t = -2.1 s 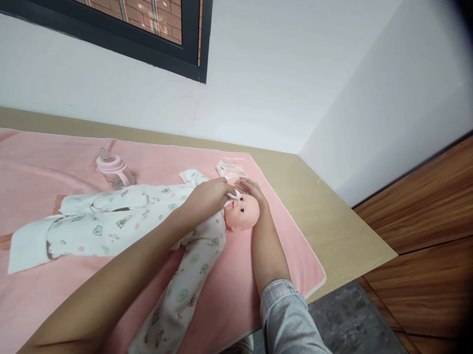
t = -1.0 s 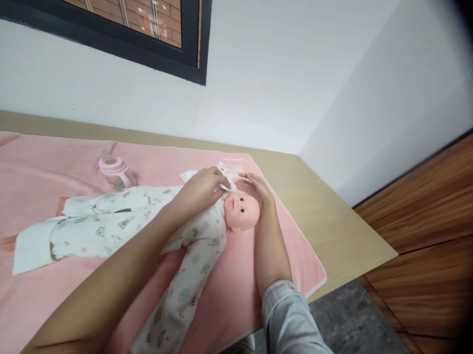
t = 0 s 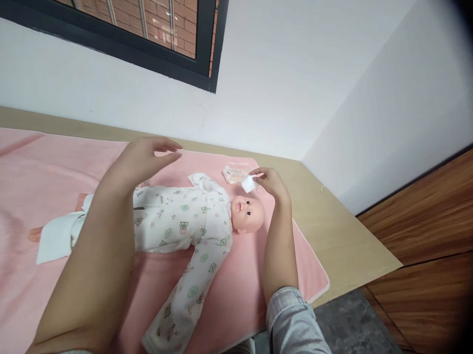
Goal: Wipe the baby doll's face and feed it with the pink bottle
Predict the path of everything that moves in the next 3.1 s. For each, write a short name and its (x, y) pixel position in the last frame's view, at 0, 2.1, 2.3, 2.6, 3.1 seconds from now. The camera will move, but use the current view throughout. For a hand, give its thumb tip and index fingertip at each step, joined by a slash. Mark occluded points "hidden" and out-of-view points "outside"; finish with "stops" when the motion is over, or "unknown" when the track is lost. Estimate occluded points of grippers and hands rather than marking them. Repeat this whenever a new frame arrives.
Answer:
white wipe: (249, 184) (241, 172) (241, 172) (241, 172) hidden
pink baby bottle: hidden (140, 163) (165, 158) (200, 167) (224, 184)
clear bottle cap: hidden (260, 190) (265, 183) (262, 159) (236, 165)
left hand: (180, 156)/(181, 152) (151, 166)/(143, 151) (173, 159)/(162, 140) (202, 177)/(204, 150) (229, 191)/(229, 156)
right hand: (255, 179)/(249, 175) (257, 192)/(267, 183) (261, 181)/(267, 178) (259, 163)/(266, 153) (227, 184)/(235, 149)

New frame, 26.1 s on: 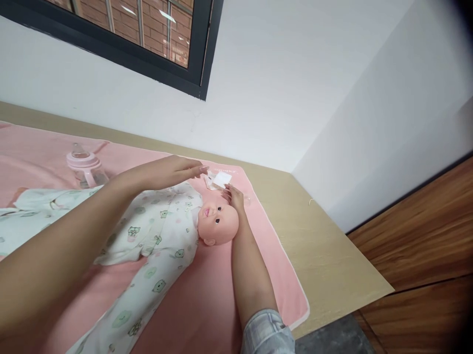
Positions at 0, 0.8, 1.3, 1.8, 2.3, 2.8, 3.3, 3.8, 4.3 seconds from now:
white wipe: (222, 179) (226, 181) (205, 190) (189, 193) (191, 183) (196, 213) (199, 217) (197, 212) (201, 206)
left hand: (207, 171)/(205, 178) (182, 171)/(187, 176) (193, 185)/(203, 165) (186, 199)/(188, 199) (193, 183)/(194, 185) (200, 212)/(187, 208) (195, 216)/(193, 218) (193, 211)/(189, 211) (195, 207)/(193, 209)
right hand: (228, 185)/(226, 185) (231, 184)/(234, 181) (211, 183)/(208, 180) (200, 179)/(195, 172) (198, 178)/(207, 152) (221, 193)/(224, 190) (220, 196)/(225, 194) (224, 195)/(226, 194) (225, 194)/(227, 194)

